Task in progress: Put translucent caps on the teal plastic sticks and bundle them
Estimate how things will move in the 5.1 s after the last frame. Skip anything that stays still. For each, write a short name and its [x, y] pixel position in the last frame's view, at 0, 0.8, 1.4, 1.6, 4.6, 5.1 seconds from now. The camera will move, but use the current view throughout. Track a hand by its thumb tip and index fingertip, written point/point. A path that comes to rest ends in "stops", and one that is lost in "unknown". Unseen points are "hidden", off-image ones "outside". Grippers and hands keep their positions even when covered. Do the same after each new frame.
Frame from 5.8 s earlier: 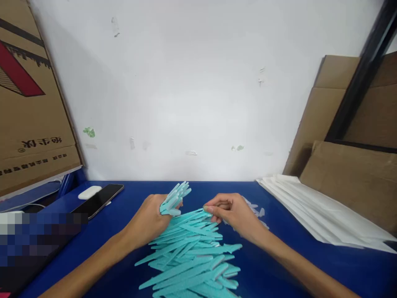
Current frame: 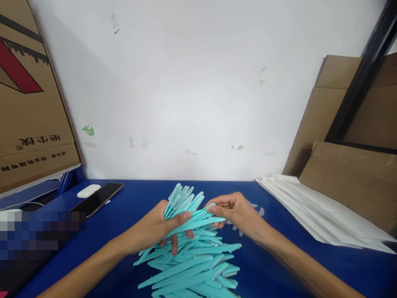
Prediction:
bunch of teal plastic sticks: [184, 211] [163, 190] [184, 216] [184, 216] hidden [172, 202]
left hand: [193, 215]/[189, 216] [179, 191]/[178, 206] [199, 226]/[200, 240] [198, 222]/[199, 236] unknown
right hand: [207, 209]/[204, 212] [203, 225]/[198, 223] [201, 216]/[206, 229] [204, 212]/[210, 228] [220, 193]/[215, 186] [204, 216]/[201, 215]

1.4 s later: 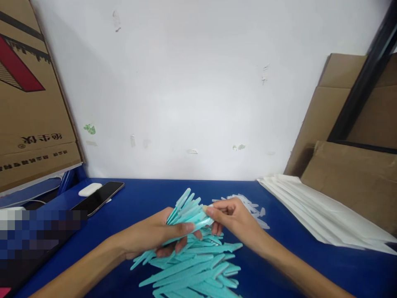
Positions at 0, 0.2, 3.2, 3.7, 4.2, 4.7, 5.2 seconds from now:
bunch of teal plastic sticks: [185, 215] [185, 215] hidden [173, 201] [174, 203] [181, 215] [173, 205]
right hand: [202, 215]/[207, 229] [206, 212]/[211, 228] [222, 192]/[216, 186] [205, 215]/[202, 215] [206, 217]/[201, 200] [200, 221]/[197, 223] [230, 191]/[228, 196]

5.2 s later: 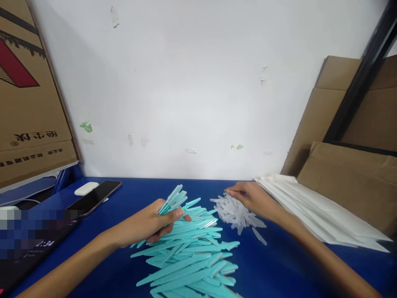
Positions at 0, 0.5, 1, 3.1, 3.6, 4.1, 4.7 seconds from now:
bunch of teal plastic sticks: [171, 204] [176, 215] [173, 205] hidden [175, 206] [176, 211] [177, 211]
translucent plastic cap: hidden hidden hidden hidden [192, 224] [189, 226] [227, 200]
left hand: [186, 210]/[186, 219] [185, 215]/[172, 230] [188, 219]/[185, 235] unknown
right hand: [228, 190]/[226, 195] [226, 192]/[224, 197] [212, 207]/[206, 188] [201, 213]/[199, 208] [196, 228]/[193, 220] [196, 232]/[190, 238] [228, 200]/[225, 201]

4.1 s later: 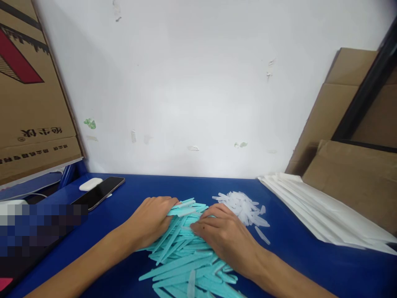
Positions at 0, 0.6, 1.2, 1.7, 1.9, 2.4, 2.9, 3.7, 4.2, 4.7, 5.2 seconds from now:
bunch of teal plastic sticks: [179, 208] [179, 208] [178, 207] [172, 200] [169, 192] [173, 210] [189, 230] [195, 208] [186, 202] hidden hidden
translucent plastic cap: [191, 283] [191, 283] [191, 283] [202, 239] [205, 225] hidden hidden hidden hidden hidden hidden
translucent plastic cap: [191, 223] [229, 198] hidden hidden hidden hidden hidden hidden hidden hidden hidden
left hand: [171, 209]/[175, 216] [166, 211]/[176, 213] [163, 211]/[173, 209] [175, 200]/[173, 201] [181, 194]/[178, 206] [183, 195]/[193, 223] [201, 222]/[202, 250] [198, 214]/[189, 227] [186, 204]/[177, 216] [185, 211]/[182, 214] [183, 209]/[186, 208]
right hand: [198, 230]/[192, 235] [231, 198]/[228, 199] [195, 287]/[180, 283] outside [205, 228]/[206, 226] [219, 196]/[212, 188] [199, 224]/[194, 215] [208, 206]/[204, 205] [233, 188]/[230, 188] [230, 198]/[228, 198] [233, 195]/[228, 198]

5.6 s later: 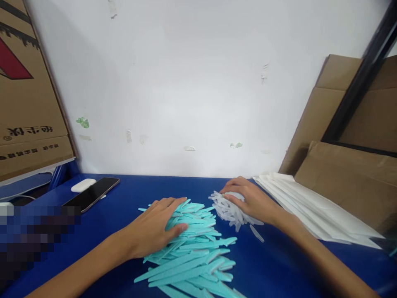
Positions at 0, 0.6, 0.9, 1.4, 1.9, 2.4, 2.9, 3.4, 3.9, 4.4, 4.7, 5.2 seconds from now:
pile of teal plastic sticks: [189, 250] [189, 250] [189, 250] [189, 250] [189, 250] [189, 250] [189, 250] [182, 246] [172, 232] [161, 225] [162, 234] [162, 233]
left hand: [187, 223]/[186, 198] [186, 226]/[193, 203] [188, 229]/[193, 204] [189, 225]/[193, 207] [189, 225]/[193, 208] [188, 225]/[192, 205] [194, 251]/[194, 203] [191, 234]/[194, 204] [178, 206]/[182, 192] [172, 204]/[179, 192] [167, 195]/[171, 186] [168, 197]/[170, 205]
right hand: [225, 197]/[219, 194] [210, 217]/[199, 213] [203, 239]/[198, 206] [200, 231]/[196, 212] [217, 227]/[217, 217] [211, 215]/[208, 213] [215, 211]/[207, 201] [185, 291]/[173, 247] [164, 260]/[175, 209] [159, 238]/[166, 208] [167, 236]/[174, 202] [174, 220]/[179, 193]

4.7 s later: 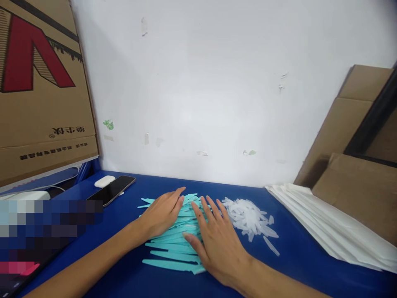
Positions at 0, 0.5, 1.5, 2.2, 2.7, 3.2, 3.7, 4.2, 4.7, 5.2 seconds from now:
left hand: [184, 197]/[186, 189] [184, 199]/[185, 207] [171, 193]/[165, 188] [176, 190]/[176, 191] [160, 178]/[158, 191] [162, 182]/[160, 195] [163, 182]/[160, 195] [165, 190]/[163, 185] [181, 186]/[182, 189] [209, 284]/[198, 270]
right hand: [185, 236]/[190, 204] [191, 221]/[195, 196] [194, 208]/[199, 194] [218, 203]/[210, 187] [250, 184]/[250, 190] [253, 191]/[255, 197] [253, 191]/[255, 198] [252, 192]/[255, 200] [259, 183]/[257, 180] [226, 213]/[224, 209]

